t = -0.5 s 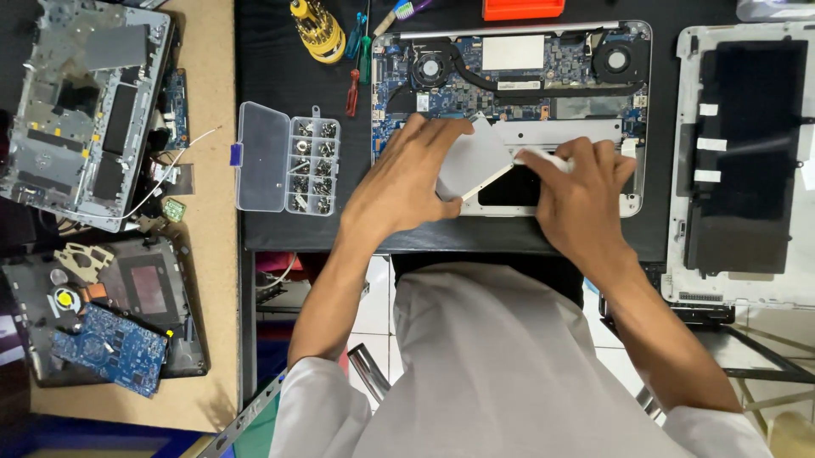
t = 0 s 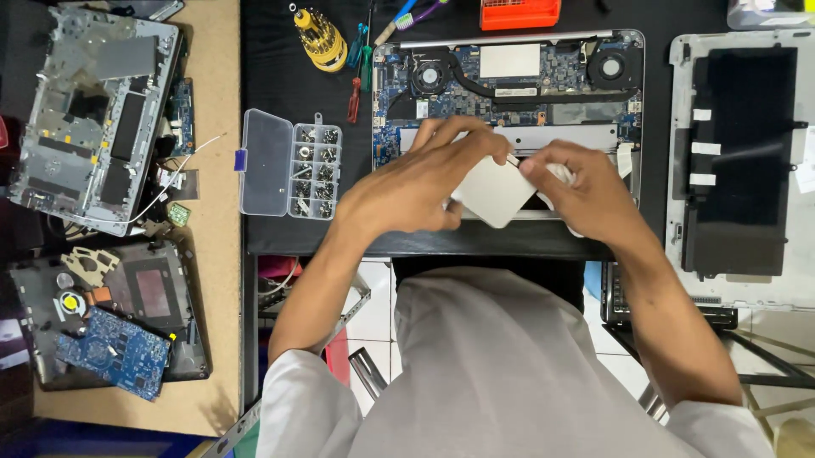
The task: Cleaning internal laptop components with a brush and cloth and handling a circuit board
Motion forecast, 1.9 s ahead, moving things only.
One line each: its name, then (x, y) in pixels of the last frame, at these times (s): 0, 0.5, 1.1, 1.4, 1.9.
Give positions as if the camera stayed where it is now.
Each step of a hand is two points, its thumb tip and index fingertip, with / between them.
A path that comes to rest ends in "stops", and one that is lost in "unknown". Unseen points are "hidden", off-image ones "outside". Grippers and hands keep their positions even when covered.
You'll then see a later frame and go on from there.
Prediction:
silver laptop touchpad: (493, 190) (474, 175) (458, 168) stops
white cleaning cloth: (559, 182) (525, 206) (484, 163) (486, 158) (501, 144)
left hand: (457, 214)/(510, 153) (477, 225)/(490, 130) (451, 220)/(477, 143) (450, 217)/(471, 150) (455, 219)/(476, 143)
right hand: (527, 165)/(520, 176) (504, 188)/(497, 201) (487, 177)/(480, 175) (491, 176)/(483, 166) (492, 186)/(483, 168)

